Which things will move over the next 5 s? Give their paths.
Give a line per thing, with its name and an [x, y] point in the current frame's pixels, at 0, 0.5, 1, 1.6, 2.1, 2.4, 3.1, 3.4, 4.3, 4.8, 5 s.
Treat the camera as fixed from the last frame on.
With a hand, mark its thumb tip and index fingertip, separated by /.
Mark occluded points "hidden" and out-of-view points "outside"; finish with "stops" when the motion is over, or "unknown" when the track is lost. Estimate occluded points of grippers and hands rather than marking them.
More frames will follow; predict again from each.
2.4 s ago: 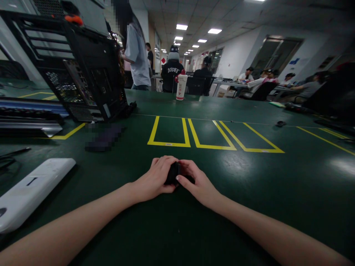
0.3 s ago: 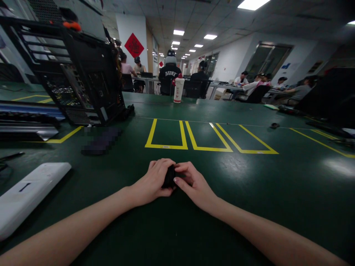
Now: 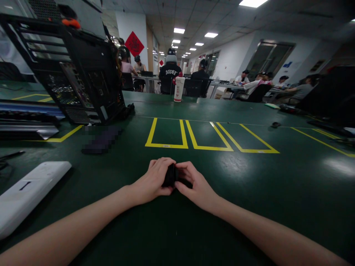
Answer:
right hand: [177, 185]/[174, 170] [183, 180]/[184, 165] [175, 176]/[173, 168] [175, 178]/[173, 170] [175, 182]/[173, 170] [176, 175]/[175, 170] [175, 176]/[175, 167] [175, 183]/[173, 173] [176, 175]/[175, 168] [175, 179]/[175, 171] [176, 180]/[173, 169]

